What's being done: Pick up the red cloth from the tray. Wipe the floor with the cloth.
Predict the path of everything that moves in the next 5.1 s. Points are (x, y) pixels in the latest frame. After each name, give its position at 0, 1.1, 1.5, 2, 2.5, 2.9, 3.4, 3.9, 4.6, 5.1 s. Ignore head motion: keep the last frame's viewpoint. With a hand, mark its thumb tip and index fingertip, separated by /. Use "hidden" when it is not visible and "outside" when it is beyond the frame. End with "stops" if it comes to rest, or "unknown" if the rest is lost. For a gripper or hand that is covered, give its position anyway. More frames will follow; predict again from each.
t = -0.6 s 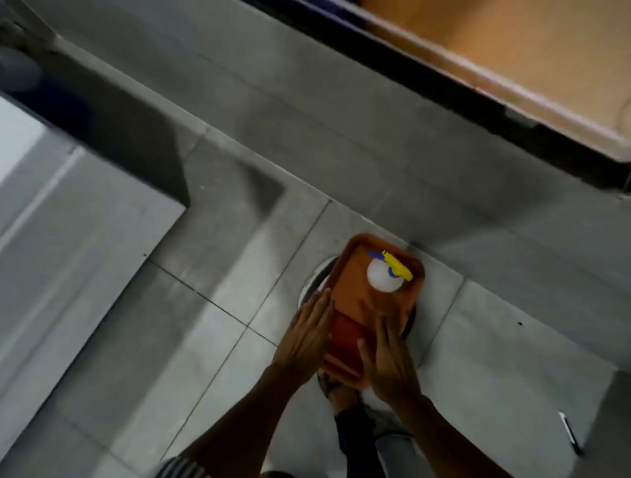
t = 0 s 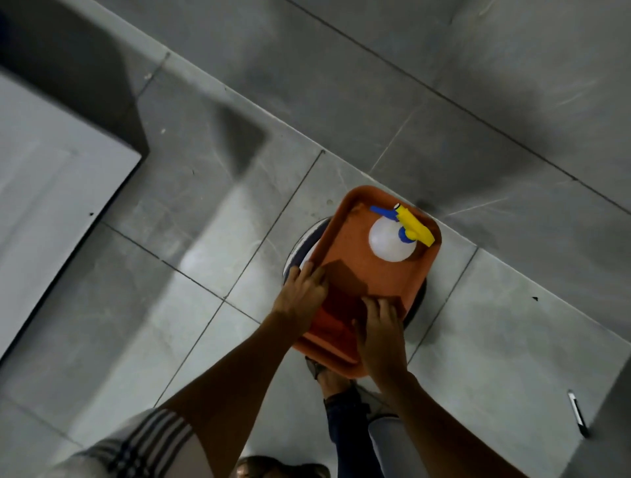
red cloth: (336, 323) (239, 380) (239, 401) (245, 402) (229, 395) (261, 388) (263, 420) (235, 401) (229, 399) (245, 378)
left hand: (323, 316)/(326, 278) (214, 387)/(216, 377) (208, 418)/(203, 394) (212, 415)/(190, 409) (195, 435)/(172, 433) (194, 437)/(172, 434) (197, 433)/(176, 428) stops
right hand: (357, 318)/(365, 305) (261, 407)/(260, 395) (259, 420)/(249, 404) (240, 408)/(229, 384) (222, 400)/(211, 377) (258, 390)/(247, 365) (262, 428)/(246, 406) (222, 413)/(213, 386) (215, 407)/(209, 383) (230, 382)/(230, 355)

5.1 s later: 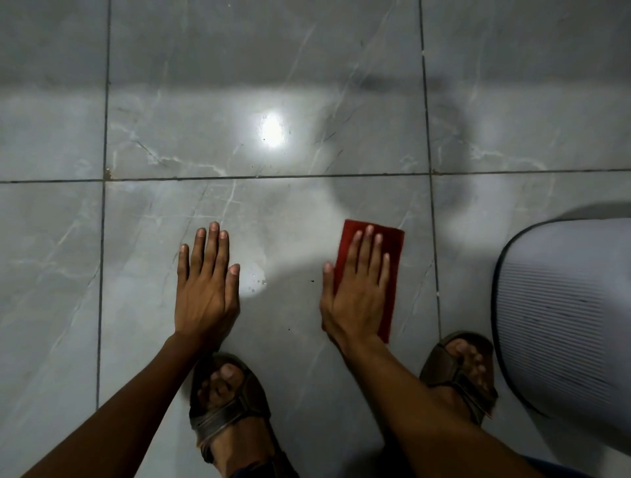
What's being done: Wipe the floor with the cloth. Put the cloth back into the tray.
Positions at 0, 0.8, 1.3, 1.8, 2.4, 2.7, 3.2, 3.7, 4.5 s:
red cloth: (367, 280) (356, 246) (358, 327) (309, 324) (317, 338) (319, 336) (356, 333) outside outside
left hand: (229, 266)/(216, 230) (229, 267)/(216, 231) (229, 267)/(217, 230) (230, 268)/(217, 231) (265, 301)/(276, 276) (271, 317)/(286, 302) (312, 310)/(320, 307) unknown
right hand: (330, 263)/(365, 236) (319, 225)/(358, 201) (321, 319)/(348, 282) (268, 323)/(295, 282) (292, 395)/(314, 352) (304, 397)/(316, 362) (371, 393)/(376, 373) outside outside

